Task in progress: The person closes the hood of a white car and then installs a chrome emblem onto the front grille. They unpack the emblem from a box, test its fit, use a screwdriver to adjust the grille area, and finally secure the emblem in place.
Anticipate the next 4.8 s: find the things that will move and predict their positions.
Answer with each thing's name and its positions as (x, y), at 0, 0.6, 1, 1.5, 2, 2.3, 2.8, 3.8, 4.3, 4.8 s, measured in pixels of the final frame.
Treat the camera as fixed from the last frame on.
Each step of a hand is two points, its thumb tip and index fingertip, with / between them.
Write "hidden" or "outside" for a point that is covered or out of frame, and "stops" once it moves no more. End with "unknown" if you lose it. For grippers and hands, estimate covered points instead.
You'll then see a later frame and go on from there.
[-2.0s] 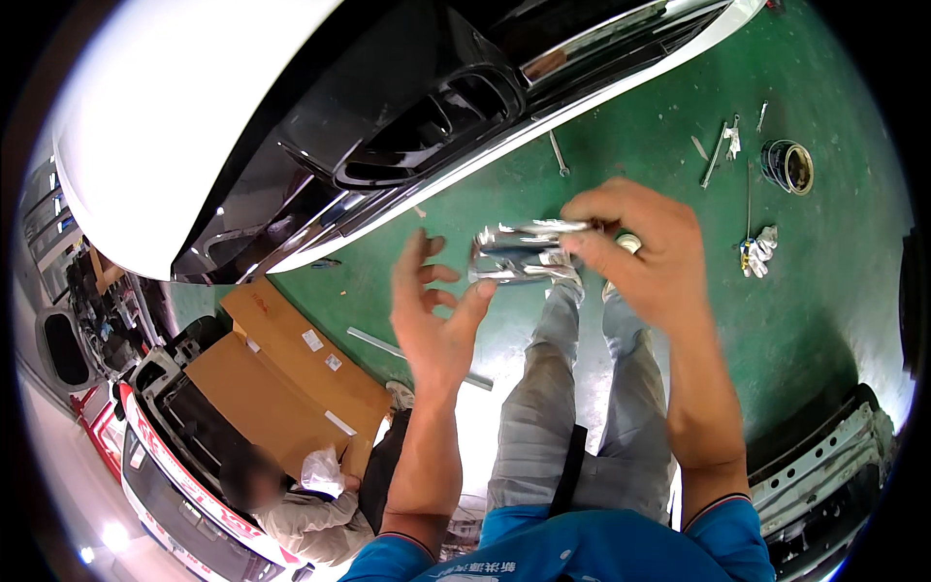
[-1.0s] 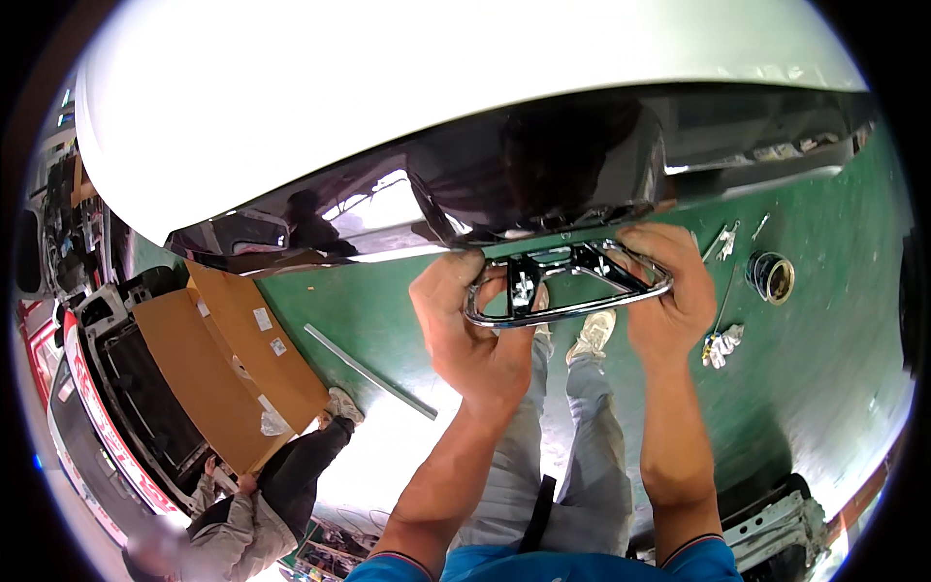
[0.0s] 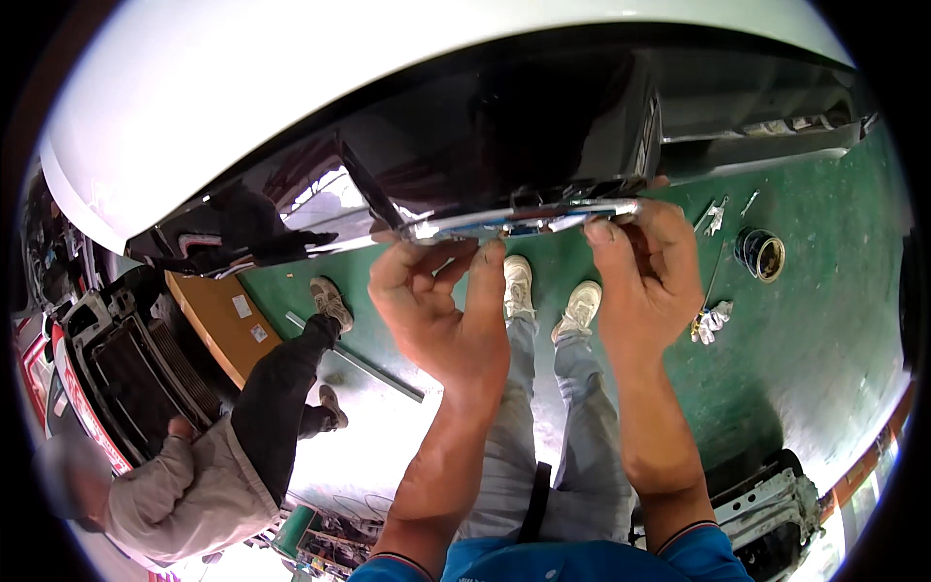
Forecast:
chrome Honda emblem: (524, 223) (550, 206) (578, 213) (575, 215) (564, 214) (547, 216) (497, 237) (490, 224) stops
left hand: (488, 250)/(423, 239) (518, 236)/(444, 233) (531, 244)/(456, 231) (535, 246)/(453, 234) (529, 240)/(445, 237) (519, 241)/(438, 236) (475, 253)/(415, 242) (449, 254)/(397, 242) (450, 249)/(402, 246) (430, 253)/(396, 249)
right hand: (589, 228)/(617, 211) (596, 222)/(650, 188) (617, 229)/(680, 195) (606, 228)/(671, 194) (590, 226)/(652, 197) (576, 226)/(634, 205) (548, 245)/(610, 226) (549, 246)/(613, 225) (546, 239)/(613, 217) (531, 234)/(605, 218)

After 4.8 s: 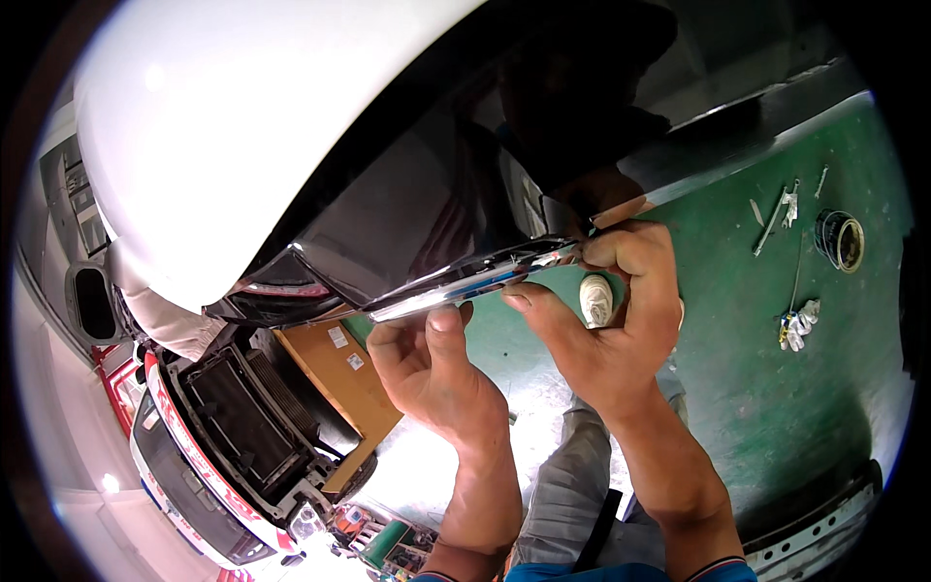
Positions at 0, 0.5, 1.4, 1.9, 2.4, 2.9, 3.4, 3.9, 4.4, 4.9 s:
chrome Honda emblem: (477, 281) (481, 282) (585, 379) (582, 434) (614, 437) (684, 405) (613, 434) (552, 412) (561, 426) (572, 415)
long screwdriver with yellow and black handle: (793, 294) (793, 294) (793, 294) (793, 294) (795, 274) (790, 386) (598, 478) (536, 441) (518, 493) (520, 472)
left hand: (428, 312)/(412, 305) (432, 307)/(419, 291) (572, 389)/(580, 382) (573, 449)/(581, 434) (618, 450)/(616, 437) (682, 418)/(675, 391) (600, 425)/(625, 377) (526, 376)/(575, 350) (518, 386)/(575, 357) (516, 375)/(582, 344)
right hand: (517, 285)/(588, 259) (515, 290)/(587, 256) (620, 383)/(628, 376) (742, 370)/(742, 370) (790, 299)/(794, 297) (769, 432)/(768, 426) (627, 538)/(638, 515) (568, 528)/(578, 503) outside/(559, 534) (543, 552)/(554, 525)

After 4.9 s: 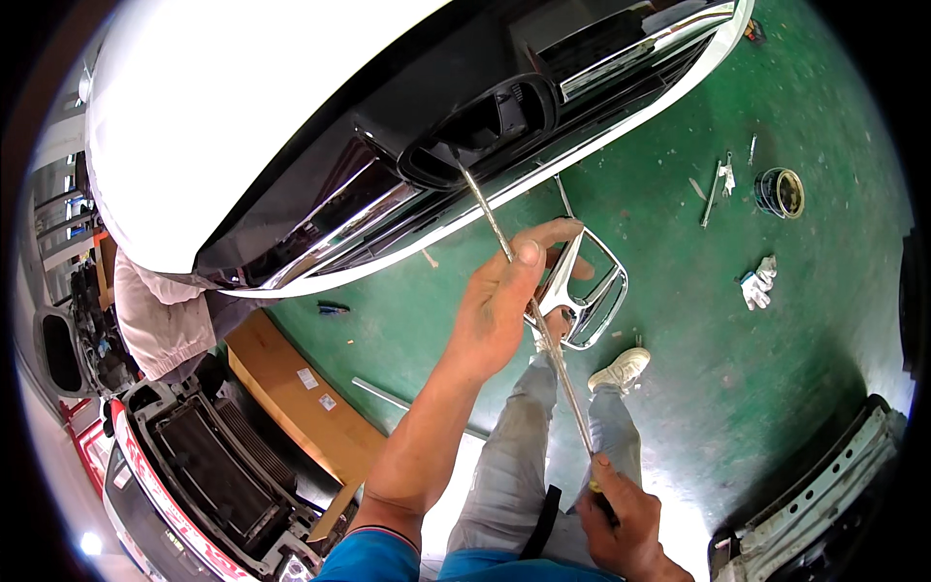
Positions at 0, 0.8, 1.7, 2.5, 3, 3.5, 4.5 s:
chrome Honda emblem: (582, 288) (586, 281) (585, 280) (597, 314) (629, 261) (629, 256) (638, 251)
long screwdriver with yellow and black handle: (550, 346) (547, 354) (542, 333) (586, 373) (609, 319) (613, 315) (615, 338)
left hand: (527, 234)/(572, 235) (525, 226)/(569, 224) (522, 229)/(565, 226) (550, 273)/(569, 262) (579, 209)/(595, 201) (582, 205)/(597, 195) (567, 190)/(597, 182)
right hand: (581, 508)/(584, 471) (599, 524)/(587, 460) (575, 514)/(587, 453) (629, 508)/(608, 454) (620, 483)/(628, 437) (629, 484)/(635, 431) (637, 504)/(630, 446)

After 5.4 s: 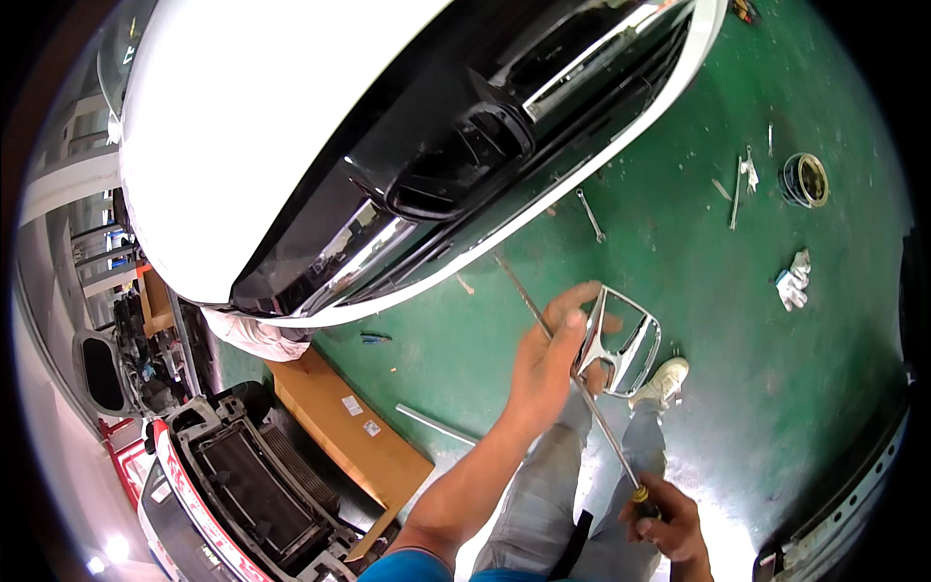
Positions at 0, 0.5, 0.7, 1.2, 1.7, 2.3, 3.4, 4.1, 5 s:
chrome Honda emblem: (617, 342) (594, 286) (593, 281) (592, 280) (607, 278) (597, 273) (630, 261) (586, 388) (527, 388)
long screwdriver with yellow and black handle: (583, 390) (537, 349) (534, 340) (542, 332) (528, 329) (527, 327) (590, 316) (720, 385) (752, 323)
left hand: (573, 309)/(595, 291) (531, 250)/(564, 233) (528, 245)/(561, 229) (536, 247)/(563, 228) (511, 239)/(565, 215) (516, 231)/(558, 215) (568, 212)/(601, 201) (581, 387)/(578, 358) (499, 386)/(513, 375)
right hand: (636, 528)/(639, 481) (613, 519)/(623, 474) (620, 513)/(630, 461) (629, 504)/(633, 454) (624, 519)/(629, 488) (580, 524)/(624, 457) (641, 506)/(660, 453) (710, 443)/(715, 432) (525, 316)/(521, 290)

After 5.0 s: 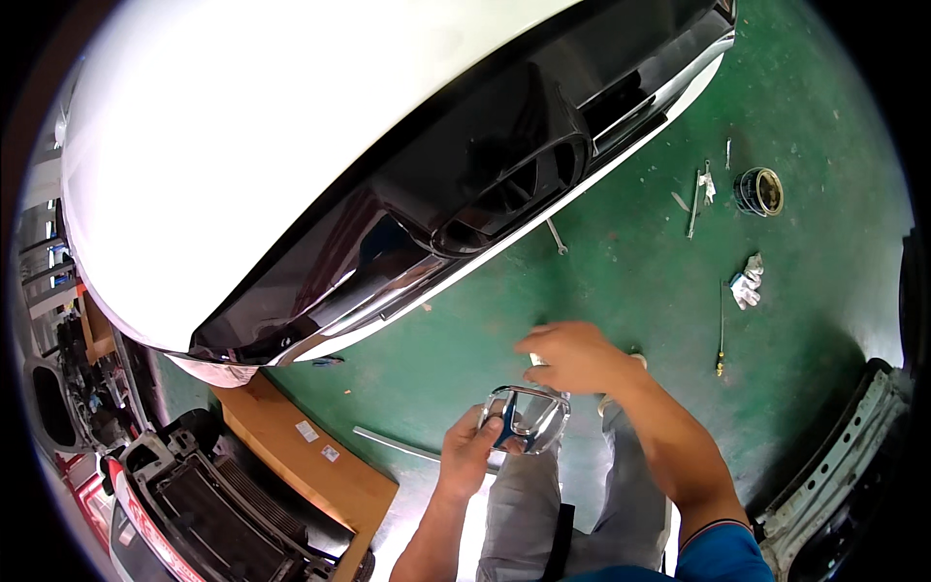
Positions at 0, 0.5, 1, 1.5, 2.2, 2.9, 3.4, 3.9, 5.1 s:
chrome Honda emblem: (525, 418) (613, 311) (672, 284) (658, 292) (554, 258) (537, 241) (543, 257) (547, 253) (550, 216)
left hand: (496, 420)/(507, 406) (470, 318)/(440, 303) (421, 259)/(402, 262) (477, 443)/(465, 436) (502, 298)/(477, 276) (513, 286)/(444, 275) (518, 291)/(442, 290) (515, 293)/(440, 295) (520, 264)/(438, 265)
right hand: (526, 349)/(515, 320) (648, 322)/(637, 298) (704, 284)/(695, 279) (689, 292)/(682, 289) (611, 245)/(601, 224) (582, 236)/(587, 170) (572, 253)/(604, 179) (568, 250)/(607, 177) (580, 221)/(604, 187)

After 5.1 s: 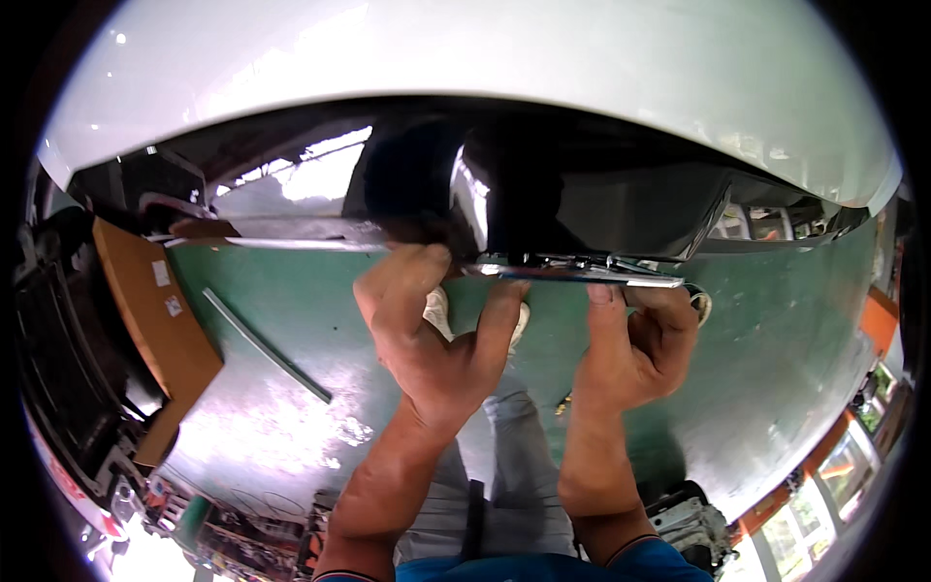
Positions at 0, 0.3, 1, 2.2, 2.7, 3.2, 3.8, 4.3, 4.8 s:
chrome Honda emblem: (576, 272) (597, 259) (627, 261) (636, 262) (597, 253) (541, 227) (532, 215) (448, 391) (447, 358)
left hand: (505, 285)/(437, 253) (521, 271)/(461, 240) (552, 273)/(496, 243) (562, 275)/(503, 243) (534, 269)/(480, 237) (457, 248)/(422, 236) (457, 226)/(432, 237) (405, 400)/(386, 400) (428, 353)/(418, 340)
right hand: (589, 287)/(639, 283) (618, 285)/(644, 268) (654, 286)/(665, 268) (657, 282)/(662, 271) (628, 270)/(641, 259) (585, 261)/(601, 260) (575, 252)/(590, 250) (491, 411)/(501, 400) (653, 347)/(653, 332)

